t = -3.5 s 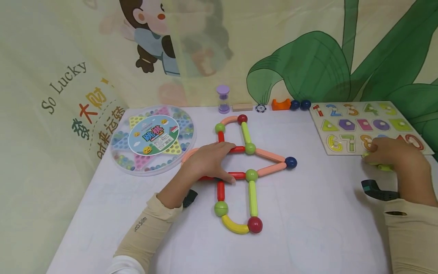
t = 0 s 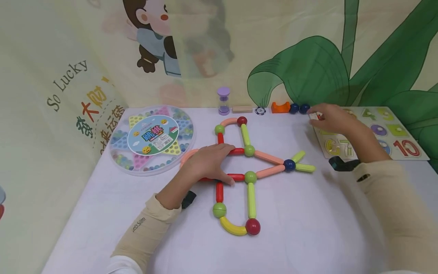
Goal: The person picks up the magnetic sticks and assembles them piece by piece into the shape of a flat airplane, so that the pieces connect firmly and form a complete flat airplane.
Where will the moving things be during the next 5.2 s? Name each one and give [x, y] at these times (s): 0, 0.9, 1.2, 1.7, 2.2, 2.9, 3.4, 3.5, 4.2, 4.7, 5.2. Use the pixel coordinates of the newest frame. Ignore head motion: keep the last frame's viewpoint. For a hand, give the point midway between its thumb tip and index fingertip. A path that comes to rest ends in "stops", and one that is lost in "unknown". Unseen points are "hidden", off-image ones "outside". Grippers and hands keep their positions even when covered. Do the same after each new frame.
short light green magnetic stick: hidden [387, 171] [387, 171] hidden hidden [382, 166] hidden hidden hidden [344, 155] [317, 159]
dark blue magnetic ball: [294, 109] [311, 149] [309, 151] stops
dark blue magnetic ball: [305, 109] [305, 109] [305, 109] [305, 109] [305, 109] [306, 114] [325, 139] [331, 158] [322, 169] stops
right hand: [308, 120] [305, 154] [302, 156] unknown

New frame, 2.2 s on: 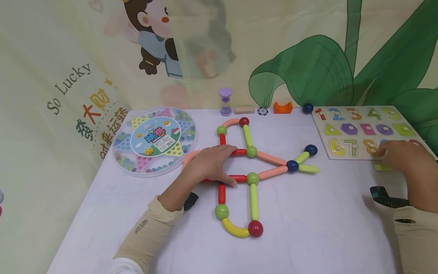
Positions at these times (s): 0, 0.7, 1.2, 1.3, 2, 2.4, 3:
short light green magnetic stick: hidden [388, 167] hidden hidden hidden [348, 155] [321, 159]
dark blue magnetic ball: [307, 109] [309, 114] [328, 140] [335, 159] [325, 170] stops

